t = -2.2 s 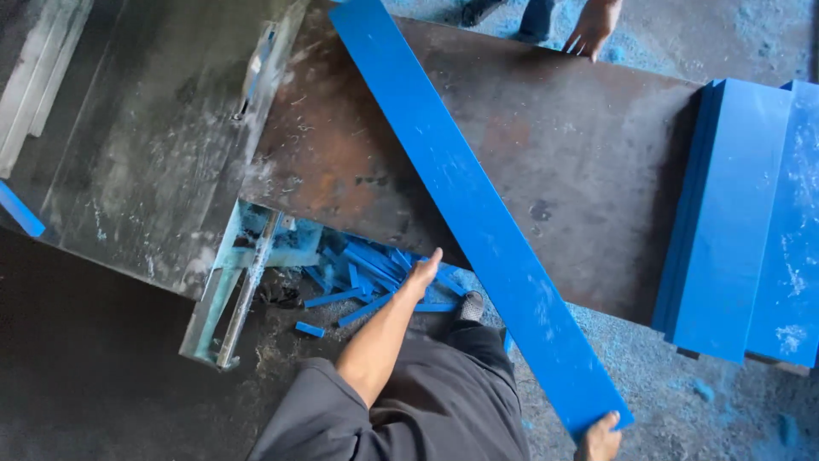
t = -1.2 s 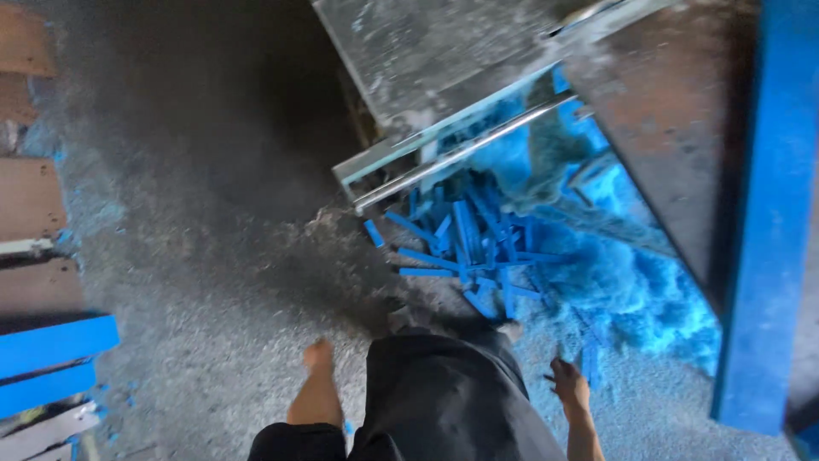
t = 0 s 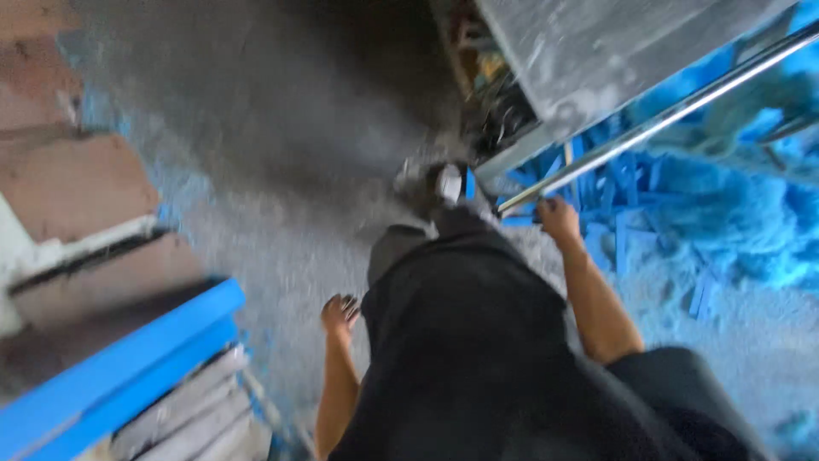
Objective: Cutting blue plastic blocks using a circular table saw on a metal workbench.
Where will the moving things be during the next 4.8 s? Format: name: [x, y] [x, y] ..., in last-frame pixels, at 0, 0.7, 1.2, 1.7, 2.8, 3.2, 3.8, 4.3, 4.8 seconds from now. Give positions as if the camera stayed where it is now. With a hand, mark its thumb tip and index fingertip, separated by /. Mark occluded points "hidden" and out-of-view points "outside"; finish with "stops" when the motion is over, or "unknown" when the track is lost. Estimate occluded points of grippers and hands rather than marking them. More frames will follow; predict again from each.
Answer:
left hand: [338, 298]/[344, 295] [310, 144]/[308, 147] [290, 6]/[295, 17] [316, 6]/[321, 11] outside outside outside outside outside
right hand: [540, 216]/[545, 217] [517, 265]/[517, 263] [470, 224]/[474, 228] [439, 187]/[442, 189] [556, 104]/[565, 104] [556, 102]/[566, 102] [555, 97]/[565, 95] stops

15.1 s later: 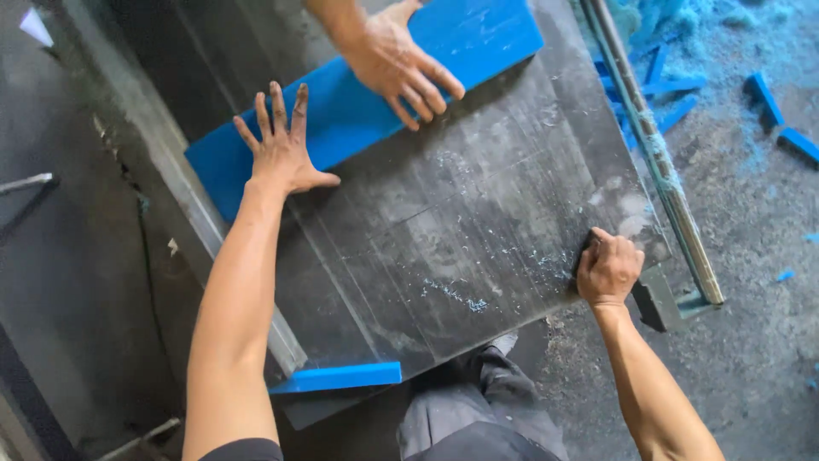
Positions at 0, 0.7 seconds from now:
short blue plastic board: [365, 96] [641, 280]
left hand: [336, 182]/[296, 86] [500, 316]/[458, 238]
right hand: [592, 248]/[595, 231] [552, 343]/[553, 322]

